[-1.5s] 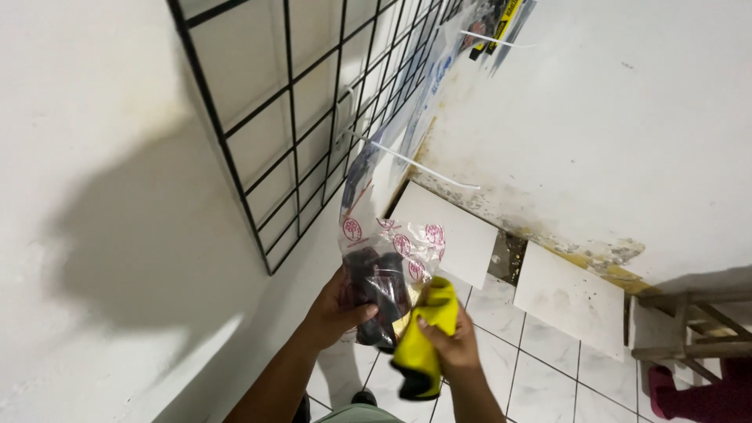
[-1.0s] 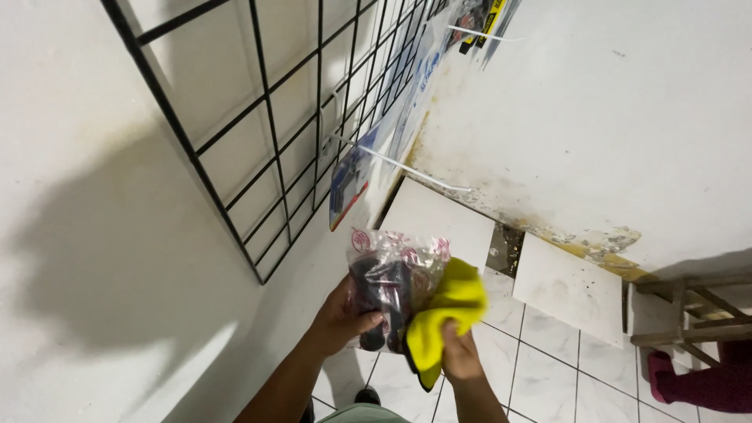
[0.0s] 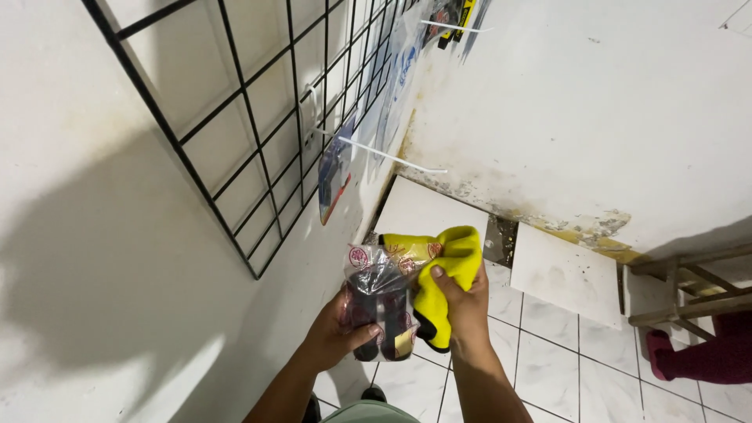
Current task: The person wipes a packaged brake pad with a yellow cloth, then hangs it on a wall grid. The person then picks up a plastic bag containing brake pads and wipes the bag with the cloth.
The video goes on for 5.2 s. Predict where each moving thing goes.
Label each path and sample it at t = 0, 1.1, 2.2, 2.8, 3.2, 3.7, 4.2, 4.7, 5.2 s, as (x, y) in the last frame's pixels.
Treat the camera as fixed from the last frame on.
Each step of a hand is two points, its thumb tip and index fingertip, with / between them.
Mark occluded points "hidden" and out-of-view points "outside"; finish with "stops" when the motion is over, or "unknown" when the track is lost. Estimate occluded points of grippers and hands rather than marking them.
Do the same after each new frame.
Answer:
clear plastic bag with black parts: (383, 300) (378, 294) (375, 288) (379, 288) (390, 301) (389, 305) (391, 318) (403, 307) (395, 268)
yellow cloth with black trim: (444, 274) (426, 308) (441, 326) (447, 341) (438, 323) (447, 287) (459, 284) (462, 291) (446, 305)
left hand: (375, 336)/(377, 288) (376, 330)/(374, 285) (368, 320)/(365, 280) (367, 323)/(363, 285) (382, 337)/(383, 288) (382, 346)/(387, 302) (378, 353)/(389, 309) (354, 309)/(374, 277) (370, 309)/(395, 280)
right hand: (436, 272)/(449, 253) (414, 298)/(429, 260) (472, 319)/(436, 321) (445, 330)/(448, 318) (451, 317)/(433, 306) (447, 284)/(454, 273) (470, 321)/(463, 297) (452, 293)/(458, 283) (443, 300)/(452, 289)

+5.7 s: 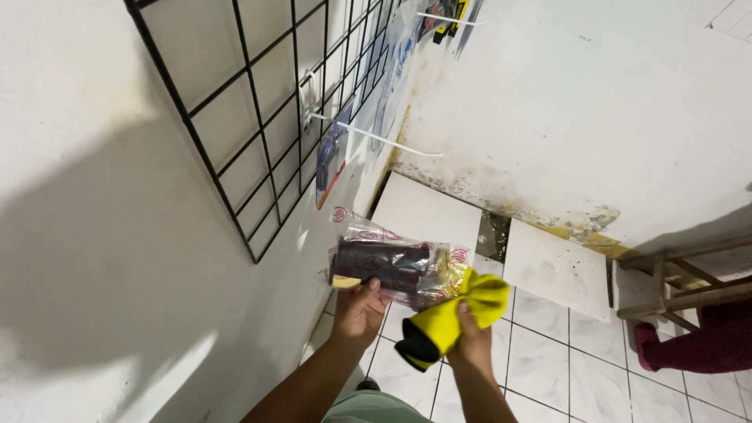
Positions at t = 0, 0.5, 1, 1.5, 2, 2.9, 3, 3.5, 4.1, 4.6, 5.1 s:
clear plastic bag with black parts: (383, 262) (375, 266) (363, 268) (357, 269) (361, 271) (362, 266) (360, 266) (362, 268) (382, 275) (380, 281) (389, 285)
yellow cloth with black trim: (454, 314) (429, 322) (427, 300) (430, 313) (435, 288) (431, 281) (433, 288) (434, 286) (424, 309) (444, 292) (435, 293)
left hand: (376, 286)/(370, 257) (365, 289)/(353, 252) (362, 292)/(360, 268) (358, 292)/(362, 282) (359, 293)/(349, 267) (361, 283)/(355, 261) (363, 284)/(349, 261) (370, 287)/(354, 259) (391, 306)/(377, 265) (383, 305)/(373, 274) (391, 318)/(385, 284)
right hand: (462, 308)/(465, 298) (420, 350)/(419, 323) (424, 292)/(430, 282) (436, 336)/(422, 317) (443, 279)/(430, 284) (457, 285)/(432, 274) (457, 296)/(429, 282) (429, 294)/(430, 284) (411, 328)/(405, 304) (443, 290)/(443, 284) (411, 285)/(430, 280)

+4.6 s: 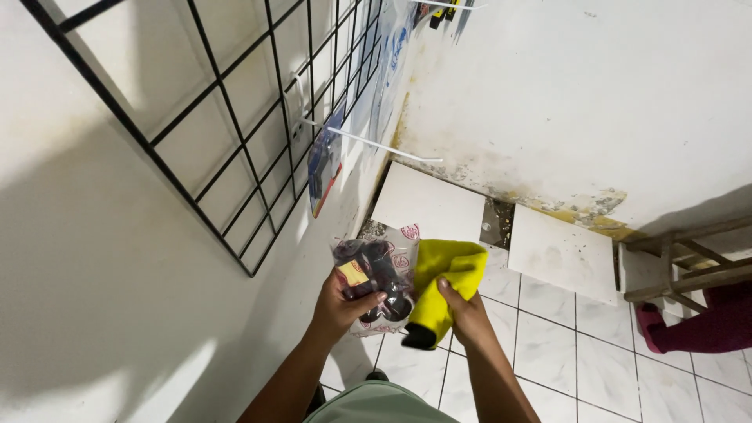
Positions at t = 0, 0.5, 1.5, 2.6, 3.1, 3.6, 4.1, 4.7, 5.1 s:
clear plastic bag with black parts: (377, 278) (387, 283) (389, 284) (400, 297) (394, 302) (387, 297) (374, 305) (387, 288) (373, 302)
yellow cloth with black trim: (444, 284) (434, 287) (450, 271) (457, 278) (454, 282) (482, 273) (403, 281) (442, 264) (404, 285)
left hand: (381, 303)/(370, 272) (390, 315)/(382, 282) (393, 314)/(386, 273) (387, 277)/(386, 265) (378, 285)/(376, 275) (374, 283)/(369, 279) (380, 278)/(381, 279) (384, 277)/(377, 275) (381, 277)/(378, 271)
right hand: (443, 283)/(442, 276) (410, 281)/(428, 274) (469, 265)/(439, 275) (446, 279)/(447, 275) (447, 287)/(449, 275) (476, 283)/(478, 272) (399, 290)/(397, 270) (427, 309)/(436, 245) (406, 295)/(405, 274)

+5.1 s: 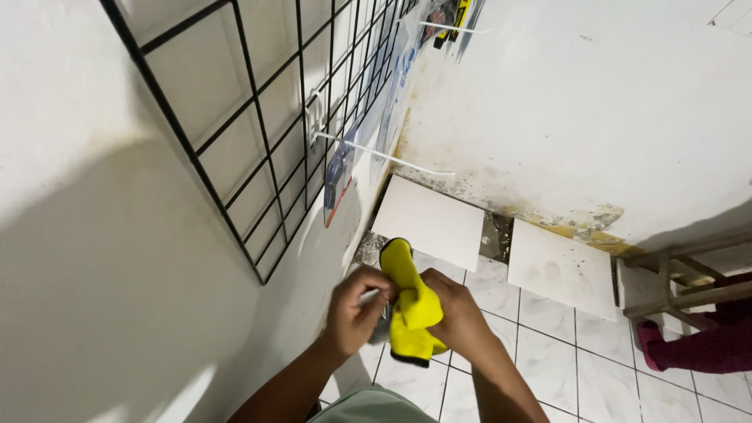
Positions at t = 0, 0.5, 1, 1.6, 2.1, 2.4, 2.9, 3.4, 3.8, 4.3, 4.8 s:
clear plastic bag with black parts: (382, 320) (397, 300) (387, 305) (379, 304) (381, 296) (387, 296) (383, 299) (375, 286) (374, 285) (385, 297) (389, 331)
yellow cloth with black trim: (412, 303) (456, 274) (426, 300) (403, 302) (446, 295) (434, 270) (423, 292) (446, 299) (430, 294) (435, 295) (424, 315)
left hand: (390, 294)/(388, 289) (392, 289)/(389, 286) (382, 276)/(382, 276) (397, 291)/(395, 293) (365, 274)/(365, 274) (386, 286)/(379, 281) (371, 279)/(366, 278) (338, 260)/(335, 259) (336, 261)/(331, 258) (352, 283)/(339, 257) (407, 300)/(402, 290)
right hand: (414, 314)/(413, 293) (439, 309)/(452, 268) (427, 308)/(424, 288) (400, 313)/(398, 274) (450, 303)/(443, 283) (415, 304)/(420, 261) (424, 303)/(419, 286) (476, 306)/(454, 305) (431, 320)/(418, 312) (427, 299)/(427, 293) (419, 319)/(412, 290)

